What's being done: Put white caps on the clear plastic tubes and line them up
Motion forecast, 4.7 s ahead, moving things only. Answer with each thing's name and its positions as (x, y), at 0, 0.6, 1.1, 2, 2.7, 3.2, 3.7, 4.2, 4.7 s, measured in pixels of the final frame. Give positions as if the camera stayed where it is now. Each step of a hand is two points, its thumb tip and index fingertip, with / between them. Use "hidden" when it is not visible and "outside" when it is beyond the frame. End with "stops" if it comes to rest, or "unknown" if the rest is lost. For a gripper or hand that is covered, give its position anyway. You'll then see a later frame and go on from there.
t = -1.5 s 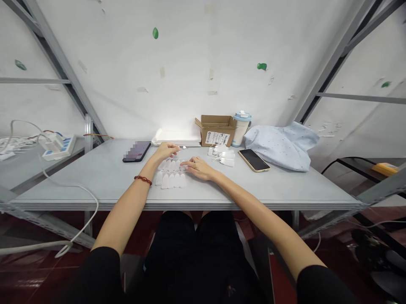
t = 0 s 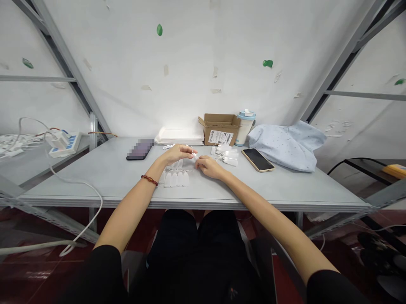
left hand: (195, 158)/(196, 155) (195, 156)/(195, 155) (195, 157)/(196, 154) (198, 153)/(196, 158) stops
right hand: (202, 166)/(196, 170) (202, 161)/(198, 163) (201, 156)/(203, 155) (201, 154)/(203, 155) (201, 153)/(203, 155) (199, 157)/(202, 155) (199, 154)/(202, 160) (202, 153)/(202, 158) (202, 151)/(204, 160)

